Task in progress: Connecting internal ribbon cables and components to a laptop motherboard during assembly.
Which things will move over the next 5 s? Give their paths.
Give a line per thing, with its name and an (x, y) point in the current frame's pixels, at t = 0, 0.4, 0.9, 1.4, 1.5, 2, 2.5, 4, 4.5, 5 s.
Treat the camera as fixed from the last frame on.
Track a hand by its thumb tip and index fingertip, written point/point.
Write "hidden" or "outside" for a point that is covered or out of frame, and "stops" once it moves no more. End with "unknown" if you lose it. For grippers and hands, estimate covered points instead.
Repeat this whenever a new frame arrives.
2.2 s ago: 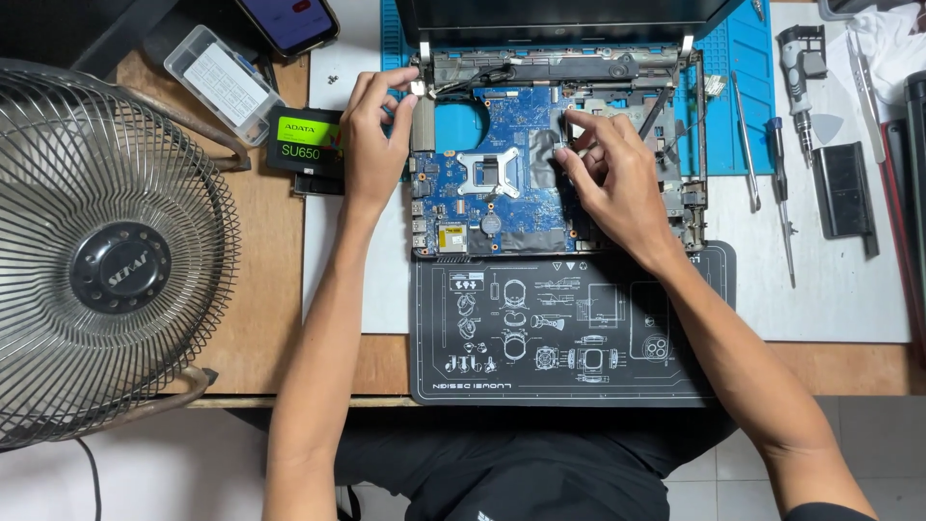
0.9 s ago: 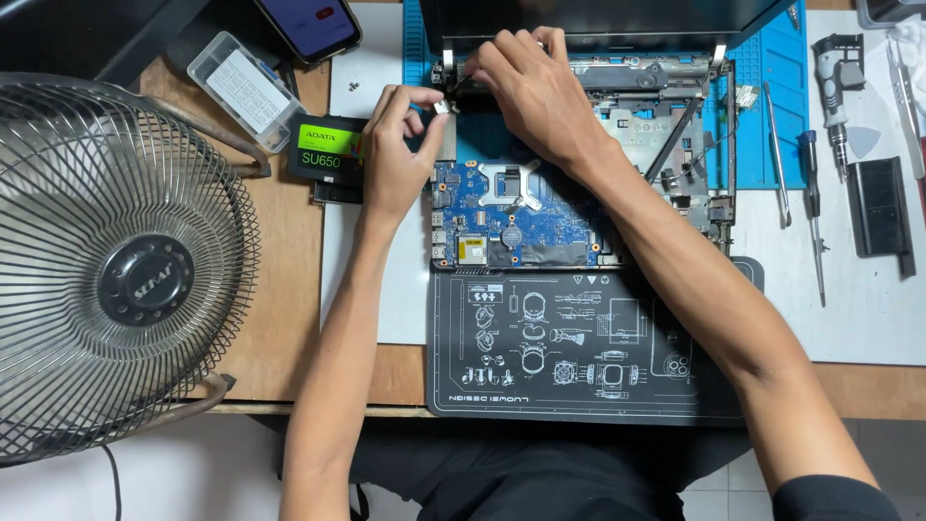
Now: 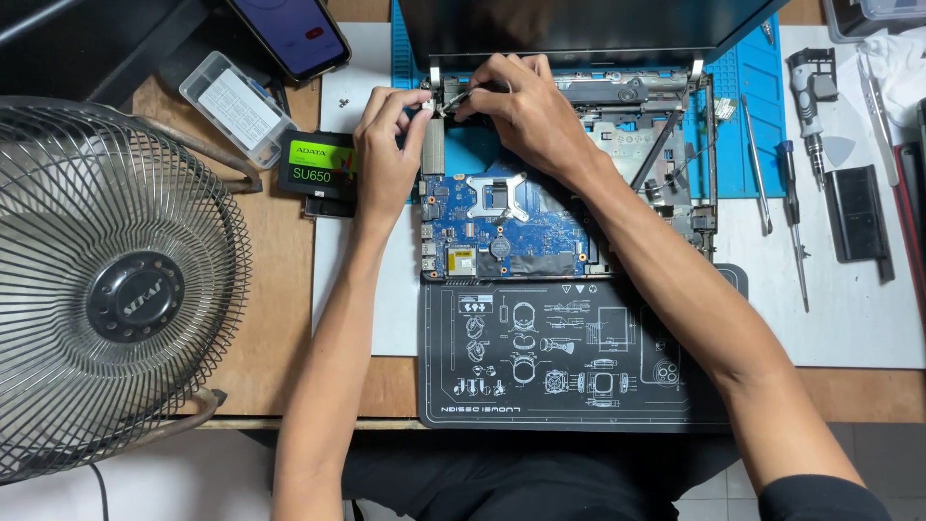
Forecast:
left hand: (425, 109)/(430, 94) (426, 112)/(427, 95) (429, 115)/(426, 102) (422, 115)/(425, 105) (423, 115)/(425, 106) (432, 112)/(424, 104) (430, 112)/(424, 109) (424, 116)/(425, 107) (421, 111)/(417, 116) (427, 114)/(427, 109)
right hand: (483, 100)/(461, 115) (479, 102)/(464, 113) (476, 102)/(463, 112) (477, 98)/(461, 106) (476, 95)/(460, 101) (465, 107)/(454, 95) (464, 111)/(456, 98) stops

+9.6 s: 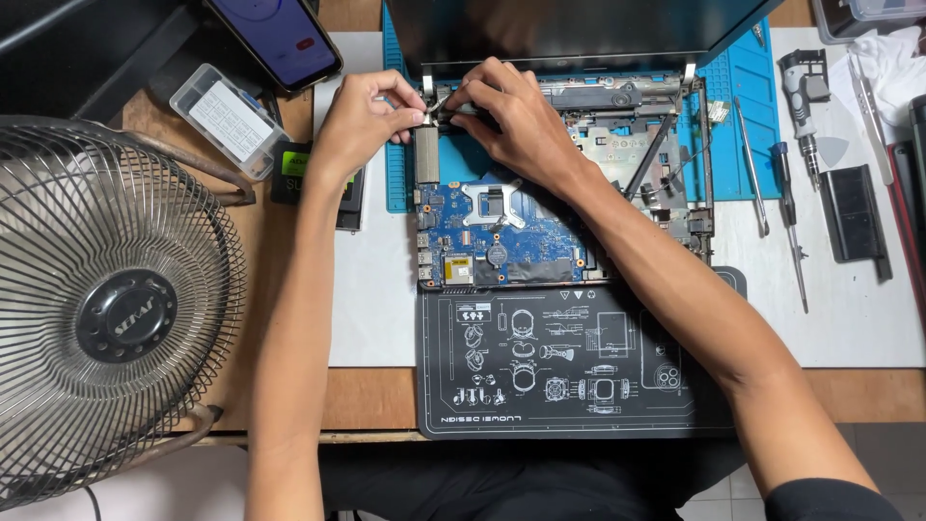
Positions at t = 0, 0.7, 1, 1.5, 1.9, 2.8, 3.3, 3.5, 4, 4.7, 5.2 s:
left hand: (427, 113)/(422, 113) (423, 114)/(422, 112) (423, 115)/(422, 114) (424, 118)/(422, 114) (420, 114)/(422, 115) (421, 102)/(412, 115) (399, 111)/(421, 111) (399, 113)/(425, 109) (413, 121)/(418, 114) (422, 121)/(418, 117) (402, 115)/(424, 95)
right hand: (455, 118)/(451, 106) (458, 129)/(460, 119) (469, 125)/(468, 115) (472, 128)/(471, 119) (465, 127)/(468, 120) (467, 125)/(471, 117) (468, 125)/(472, 118) (469, 124)/(471, 118) (467, 125)/(471, 118) (463, 121)/(464, 112) (462, 120)/(462, 110)

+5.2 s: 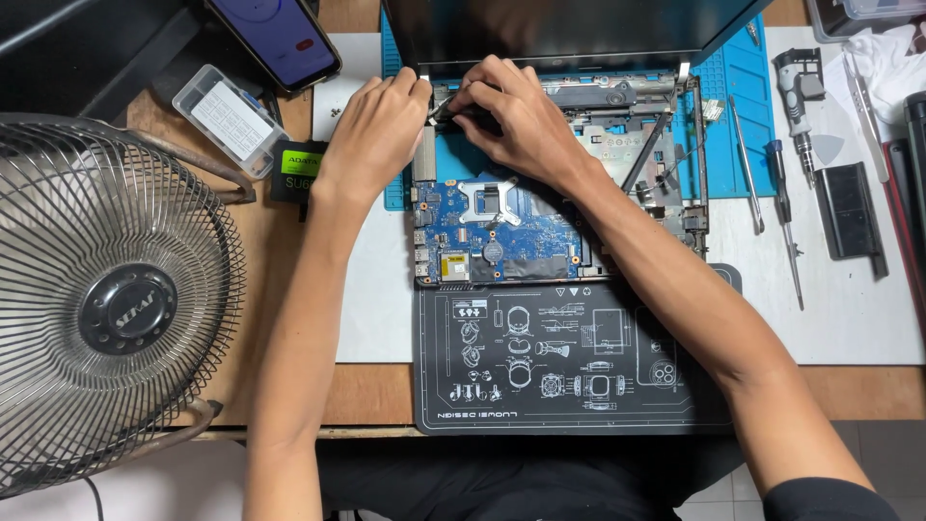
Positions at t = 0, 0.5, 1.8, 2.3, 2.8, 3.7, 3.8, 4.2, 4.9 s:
thin cable with white connector: (440, 109) (443, 107) (441, 108) (442, 109) (441, 109) (411, 119) (411, 123) hidden hidden
left hand: (399, 114)/(419, 95) (401, 109)/(422, 107) (397, 113)/(421, 101) (409, 113)/(421, 101) (398, 114)/(414, 118) (396, 134)/(405, 118) (396, 134)/(405, 119) (409, 140)/(420, 121) (394, 140)/(394, 114)
right hand: (456, 119)/(456, 109) (457, 121)/(455, 110) (455, 114)/(457, 107) (454, 116)/(457, 108) (454, 117)/(457, 108) (424, 131)/(418, 110) (422, 131)/(416, 111) (426, 126)/(415, 110) (411, 106)/(430, 107)

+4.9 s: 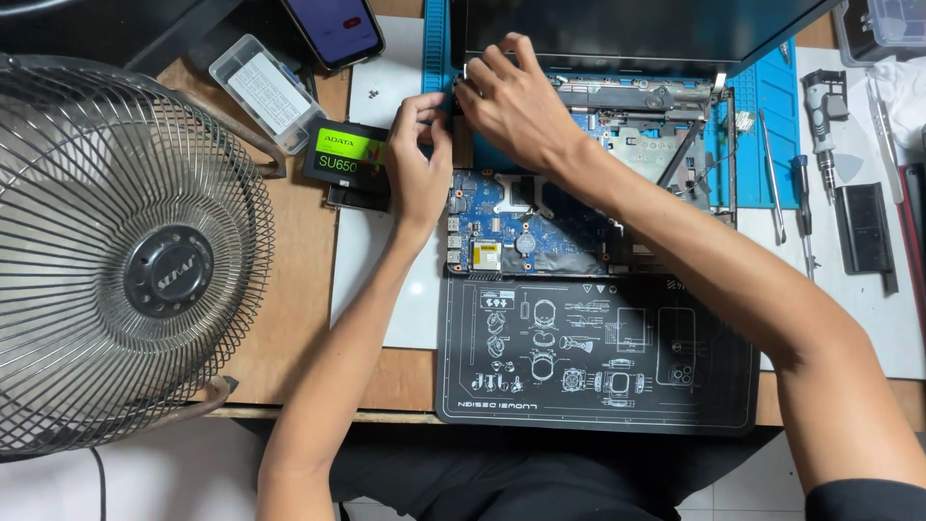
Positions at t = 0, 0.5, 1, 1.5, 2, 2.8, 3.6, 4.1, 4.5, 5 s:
left hand: (440, 123)/(444, 97) (438, 125)/(446, 101) (441, 125)/(452, 112) (447, 129)/(455, 112) (444, 129)/(457, 118) (456, 129)/(460, 111) (456, 131)/(460, 119) (438, 119)/(448, 95) (442, 121)/(456, 98) (446, 122)/(458, 101)

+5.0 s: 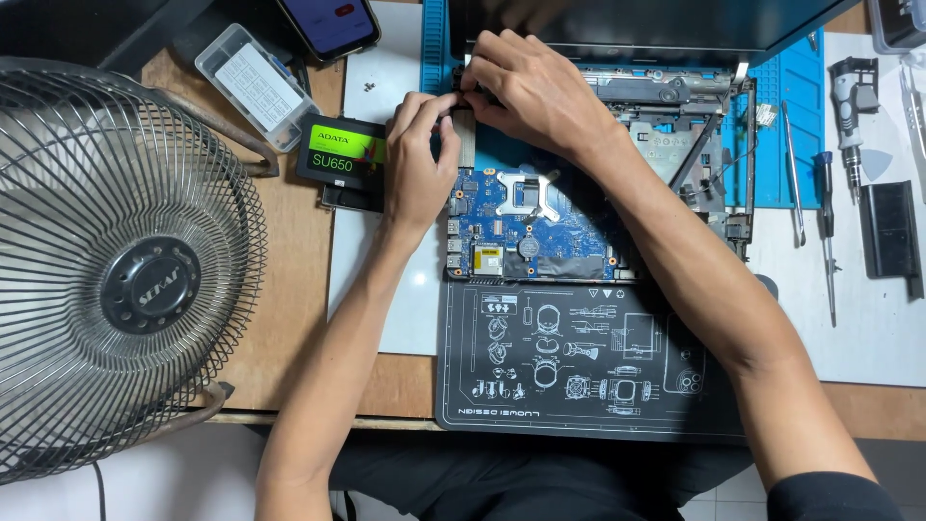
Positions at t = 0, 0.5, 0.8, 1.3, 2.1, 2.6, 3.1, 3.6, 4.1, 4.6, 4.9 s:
thin cable with white connector: hidden hidden hidden hidden hidden (502, 55) (515, 93) (526, 58) hidden hidden hidden
left hand: (446, 119)/(458, 97) (448, 118)/(458, 95) (448, 117)/(457, 96) (452, 125)/(457, 114) (441, 115)/(451, 99) (456, 123)/(468, 102) (461, 134)/(488, 107) (460, 130)/(478, 81) (462, 133)/(485, 104) stops
right hand: (472, 90)/(478, 82) (469, 89)/(475, 82) (468, 85)/(479, 81) (464, 82)/(480, 79) (466, 86)/(478, 83) (531, 53)/(530, 52) (561, 97)/(555, 91) (539, 99)/(534, 78) (545, 93)/(544, 78) (550, 97)/(536, 89) (564, 101)/(521, 99)

